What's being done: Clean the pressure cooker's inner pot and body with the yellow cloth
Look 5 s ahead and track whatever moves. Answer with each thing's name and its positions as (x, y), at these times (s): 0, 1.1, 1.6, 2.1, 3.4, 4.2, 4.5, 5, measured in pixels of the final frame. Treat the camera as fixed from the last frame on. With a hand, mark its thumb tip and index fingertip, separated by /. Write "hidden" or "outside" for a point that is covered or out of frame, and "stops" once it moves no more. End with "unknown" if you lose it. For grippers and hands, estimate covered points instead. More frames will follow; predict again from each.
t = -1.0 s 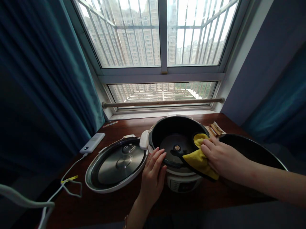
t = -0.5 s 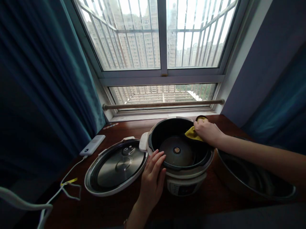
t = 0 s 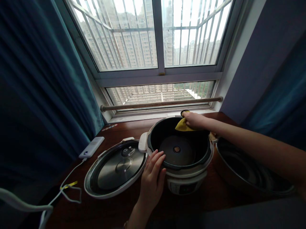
yellow cloth: (183, 124) (173, 188) (140, 183) (145, 169) (149, 165) (167, 123) (170, 126) (165, 127)
left hand: (162, 169)/(166, 157) (159, 172)/(161, 156) (148, 206)/(119, 213) (161, 178)/(154, 165) (146, 153)/(148, 148) (173, 115)/(173, 118) (177, 115)/(178, 117) (168, 116)/(166, 116)
right hand: (187, 122)/(184, 119) (184, 190)/(179, 182) (148, 181)/(144, 165) (170, 174)/(158, 167) (208, 155)/(201, 156) (209, 154)/(203, 156) stops

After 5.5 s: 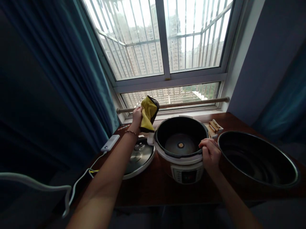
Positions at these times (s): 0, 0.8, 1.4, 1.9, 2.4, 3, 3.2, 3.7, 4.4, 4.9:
yellow cloth: (149, 113) (161, 131) (163, 148) (164, 144) (166, 146) (175, 214) (179, 213) (190, 189) (189, 188) (192, 194)
left hand: (144, 105)/(147, 107) (157, 133)/(158, 135) (164, 165)/(168, 162) (164, 160)/(166, 156) (165, 160)/(169, 156) (176, 192)/(180, 186) (175, 187)/(185, 193) (169, 185)/(169, 179) (172, 188)/(170, 193) (183, 206)/(181, 200)
right hand: (205, 147)/(200, 149) (205, 147)/(200, 149) (205, 146)/(200, 148) (203, 143)/(198, 145) (203, 141)/(197, 140) (182, 195)/(182, 189) (190, 186)/(191, 186) (210, 179)/(210, 180) (209, 178)/(209, 182) (211, 178)/(211, 182)

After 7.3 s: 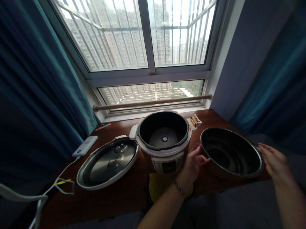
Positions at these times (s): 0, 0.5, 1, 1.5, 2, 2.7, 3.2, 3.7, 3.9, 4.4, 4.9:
orange inner pot with dark lining: (230, 155) (258, 150) (195, 96) (161, 110) (161, 121) (162, 128) (162, 130) (161, 130) (161, 130) (162, 130) (159, 131)
left hand: (200, 149)/(201, 145) (191, 134)/(206, 130) (100, 96)/(123, 86) (95, 113)/(119, 106) (102, 127)/(124, 120) (111, 136)/(128, 130) (111, 139)/(129, 133) (119, 143)/(128, 135) (130, 147)/(130, 136) (145, 155)/(139, 140) (129, 190)/(131, 186)

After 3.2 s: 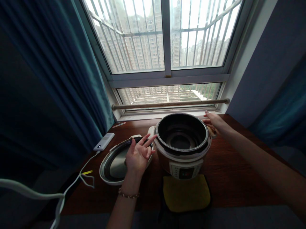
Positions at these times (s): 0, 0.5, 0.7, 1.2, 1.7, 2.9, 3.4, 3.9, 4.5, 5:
pressure cooker lid: (123, 161) (123, 161) (123, 161) (123, 161) (123, 161) (118, 158) (94, 140) (137, 133) (181, 126) (180, 129)
left hand: (135, 138)/(150, 134) (144, 143)/(150, 136) (154, 149)/(152, 138) (168, 158)/(160, 142) (149, 190)/(150, 187) (116, 164)/(121, 155) unknown
right hand: (205, 112)/(205, 116) (206, 114)/(203, 115) (208, 137)/(206, 127) (205, 149)/(206, 133) (191, 207)/(182, 201) (133, 157)/(134, 157) (121, 146)/(119, 150) (192, 123)/(184, 128) (213, 110)/(205, 111) (210, 124)/(206, 117)

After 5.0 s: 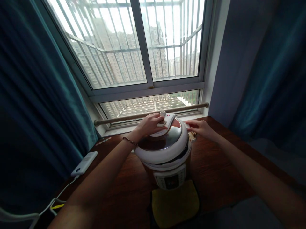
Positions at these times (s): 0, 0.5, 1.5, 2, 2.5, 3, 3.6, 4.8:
pressure cooker lid: (161, 138) (165, 141) stops
left hand: (167, 128)/(163, 122) (171, 131)/(167, 125) (173, 131)/(168, 126) (174, 128)/(166, 125) (169, 128)/(165, 118) (136, 140)/(139, 138) stops
right hand: (187, 130)/(184, 124) (191, 132)/(186, 126) (190, 132)/(184, 120) (185, 125)/(182, 116) (188, 121)/(186, 121) (193, 127)/(187, 126) (189, 130)/(188, 127) (197, 124)/(188, 126)

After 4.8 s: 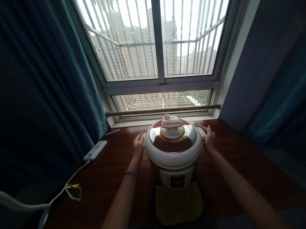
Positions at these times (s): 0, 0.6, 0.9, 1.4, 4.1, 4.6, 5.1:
pressure cooker lid: (173, 140) (175, 138) (178, 134) (183, 129) (223, 127) stops
pressure cooker body: (174, 174) (178, 171) (180, 165) (185, 156) (221, 152) stops
left hand: (145, 135)/(147, 133) (145, 136)/(148, 135) (150, 135)/(152, 134) (157, 135)/(157, 132) (193, 125)/(193, 123) (194, 124)/(193, 122) (193, 125)/(190, 123)
right hand: (209, 126)/(199, 127) (208, 122)/(198, 124) (206, 115)/(196, 119) (202, 108)/(195, 113) unknown

